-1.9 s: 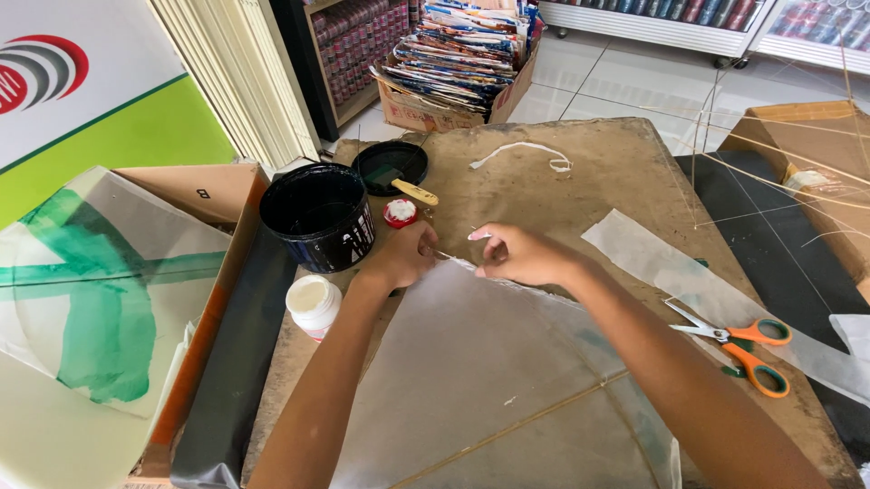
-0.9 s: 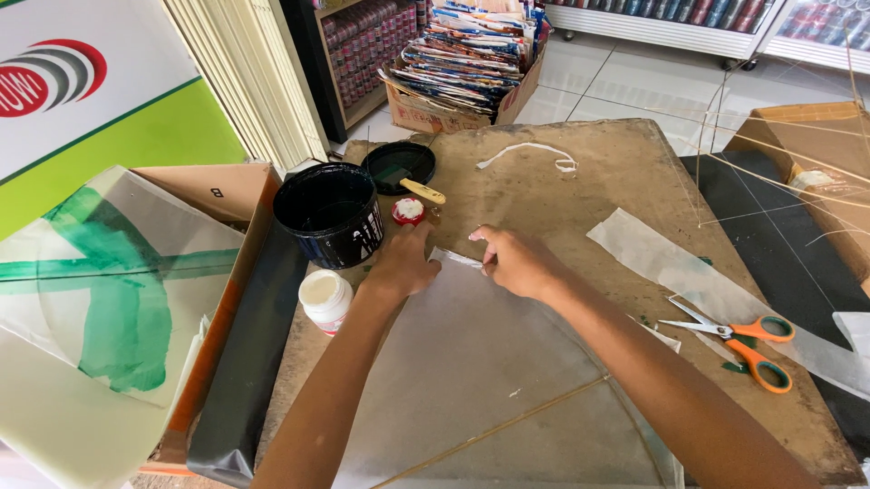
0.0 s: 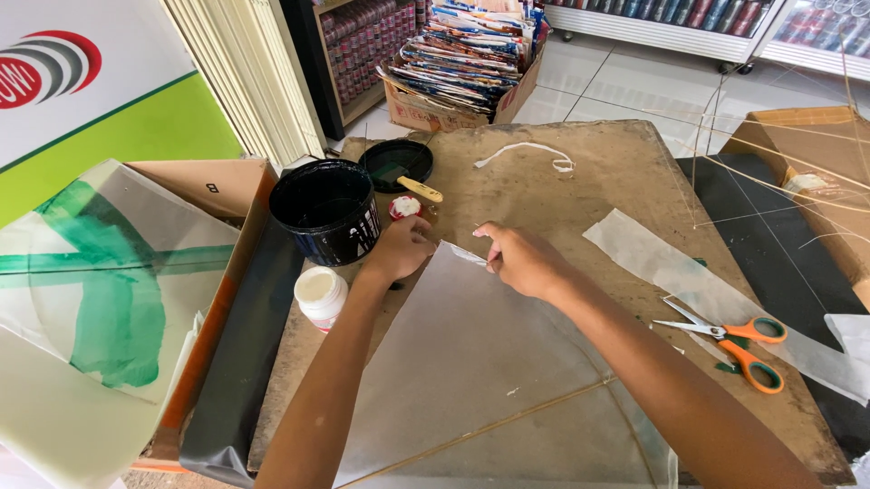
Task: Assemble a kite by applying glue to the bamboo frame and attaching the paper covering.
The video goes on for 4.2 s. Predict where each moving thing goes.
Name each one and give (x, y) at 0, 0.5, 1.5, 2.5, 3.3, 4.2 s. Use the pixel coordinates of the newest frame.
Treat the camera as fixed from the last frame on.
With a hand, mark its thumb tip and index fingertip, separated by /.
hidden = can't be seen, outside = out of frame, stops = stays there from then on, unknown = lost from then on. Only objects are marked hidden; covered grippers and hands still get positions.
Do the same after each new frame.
left hand: (432, 251)/(430, 231) (433, 261)/(429, 232) (447, 236)/(443, 235) (438, 250)/(441, 239) (453, 252)/(467, 249) (435, 255)/(446, 255)
right hand: (493, 269)/(479, 239) (497, 266)/(481, 236) (495, 265)/(483, 243) (494, 268)/(486, 236) (499, 264)/(488, 253) (514, 281)/(475, 249)

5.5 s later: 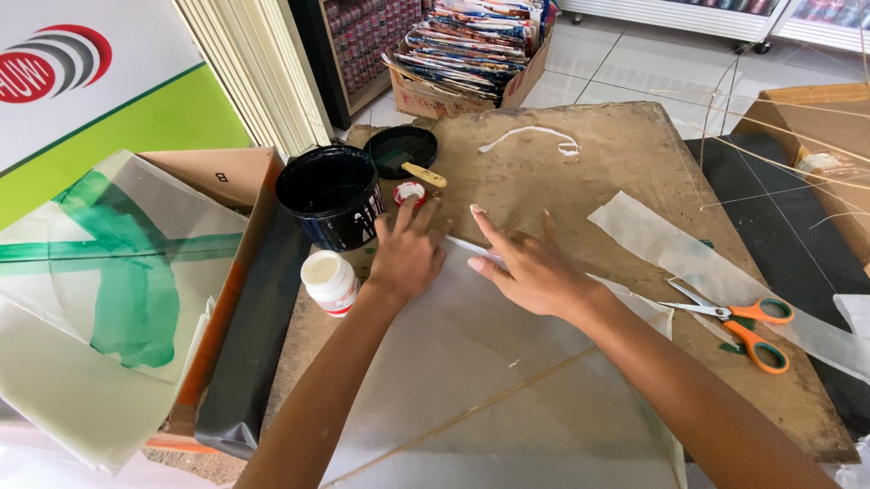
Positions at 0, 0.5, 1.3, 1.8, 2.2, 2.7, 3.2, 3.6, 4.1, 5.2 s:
white paper kite with bamboo frame: (499, 372) (498, 372) (509, 378) (509, 378) (508, 379) (507, 381) (507, 381) (505, 379) (508, 383) (512, 395)
left hand: (437, 250)/(446, 232) (441, 268)/(453, 249) (425, 244)/(430, 242) (415, 257)/(428, 250) (404, 263)/(418, 251) (412, 259)/(417, 245) (414, 260)/(424, 249) (409, 254)/(415, 260) (423, 254)/(427, 249) (498, 274)/(504, 270)
right hand: (473, 260)/(477, 212) (466, 251)/(471, 202) (471, 264)/(459, 206) (451, 264)/(435, 203) (430, 284)/(416, 227) (432, 278)/(423, 220) (429, 275)/(424, 216) (460, 242)/(459, 193) (468, 272)/(458, 225) (555, 281)/(538, 225)

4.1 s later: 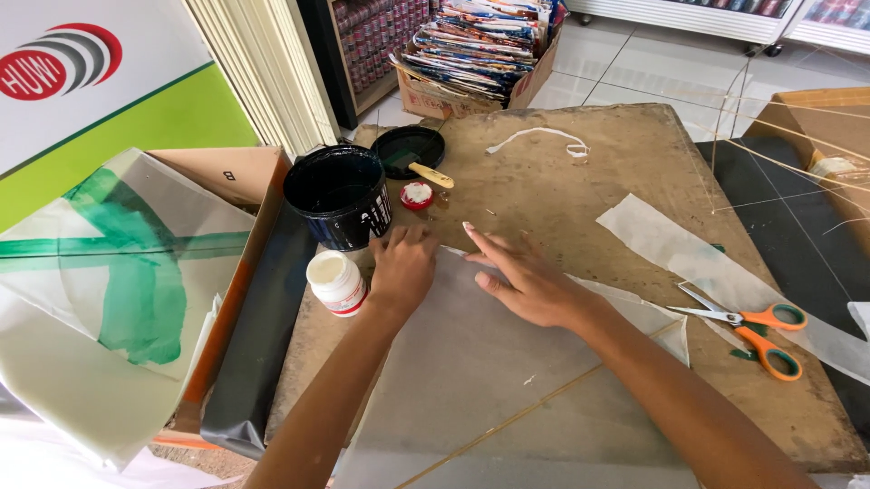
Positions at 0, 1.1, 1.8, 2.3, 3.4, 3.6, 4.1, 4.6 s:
white paper kite with bamboo frame: (514, 387) (518, 399) (519, 399) (522, 403) (524, 406) (525, 406) (524, 405) (518, 401)
left hand: (429, 255)/(433, 251) (504, 277)/(510, 273) (499, 289)/(515, 282) (524, 299)/(533, 286) (528, 279)/(520, 284) (522, 279)/(510, 281) (506, 285)/(502, 281) (502, 286)/(495, 273)
right hand: (475, 275)/(465, 227) (562, 284)/(546, 228) (575, 312)/(533, 277) (563, 323)/(543, 272) (613, 294)/(602, 235) (607, 294)/(595, 235) (569, 277)/(554, 218) (534, 265)/(530, 212)

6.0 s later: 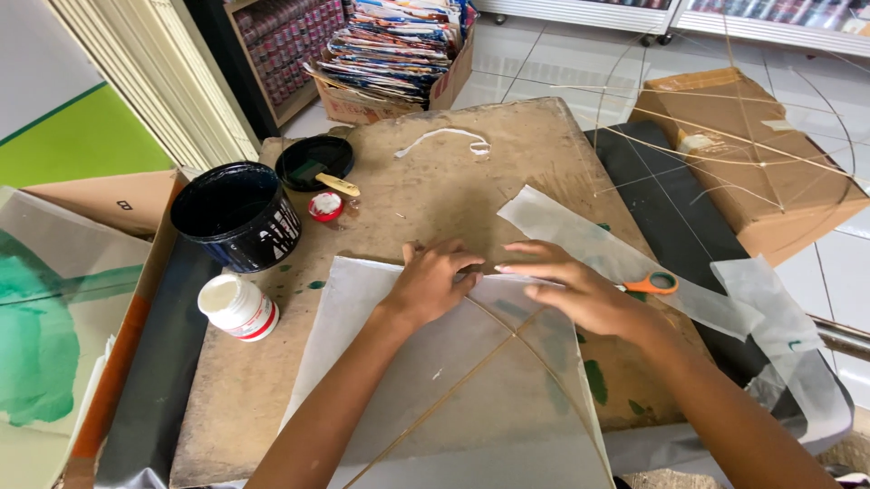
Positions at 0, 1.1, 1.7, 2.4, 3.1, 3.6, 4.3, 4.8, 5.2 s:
left hand: (473, 277)/(480, 269) (448, 311)/(451, 289) (464, 304)/(451, 266) (462, 304)/(450, 268) (474, 297)/(471, 272) (484, 283)/(486, 277) (479, 283)/(487, 267) (479, 276)/(488, 266) (476, 278)/(488, 256)
right hand: (531, 293)/(500, 272) (511, 322)/(485, 273) (496, 320)/(470, 273) (499, 329)/(475, 270) (604, 240)/(514, 247) (632, 250)/(534, 257) (530, 279)/(512, 250) (524, 275)/(502, 244) (511, 271)/(493, 241)

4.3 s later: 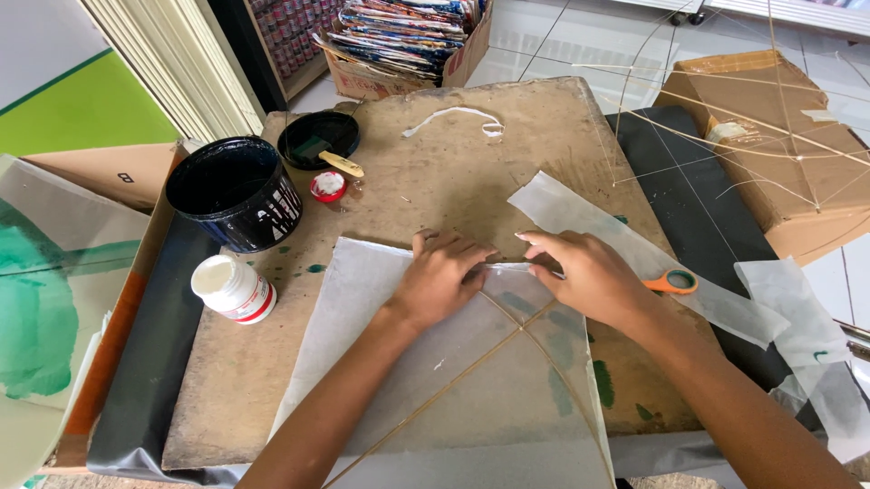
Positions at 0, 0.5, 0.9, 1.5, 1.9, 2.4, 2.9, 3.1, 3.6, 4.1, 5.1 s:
left hand: (483, 273)/(491, 257) (482, 265)/(492, 256) (480, 268)/(494, 245) (480, 260)/(492, 239) (484, 267)/(494, 236) (483, 261)/(500, 248) (482, 261)/(492, 239) (482, 261)/(489, 241) (479, 271)/(495, 242) (476, 269)/(495, 264) (487, 286)/(497, 259)
right hand: (536, 272)/(519, 240) (530, 266)/(509, 233) (517, 261)/(499, 229) (522, 256)/(503, 229) (519, 259)/(498, 228) (518, 261)/(495, 230) (522, 263)/(511, 216) (524, 262)/(514, 214) (536, 269)/(517, 228) (546, 280)/(505, 234) (539, 302)/(521, 245)

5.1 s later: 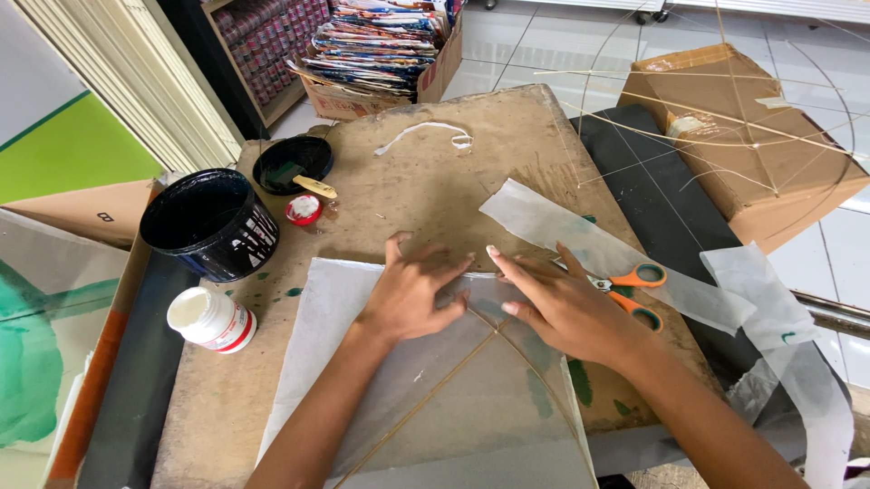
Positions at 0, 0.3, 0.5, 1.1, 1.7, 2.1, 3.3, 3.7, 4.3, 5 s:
left hand: (462, 296)/(470, 269) (455, 301)/(468, 278) (456, 306)/(468, 288) (456, 299)/(464, 285) (465, 294)/(469, 272) (483, 292)/(494, 275) (503, 294)/(506, 274) (509, 303)/(505, 286) (504, 294)/(507, 266) (504, 296)/(507, 242)
right hand: (511, 308)/(489, 253) (510, 305)/(497, 244) (509, 306)/(500, 239) (514, 290)/(506, 232) (548, 269)/(533, 218) (553, 282)/(542, 218) (545, 294)/(538, 237) (554, 288)/(545, 234) (551, 292)/(548, 230) (557, 288)/(551, 224)

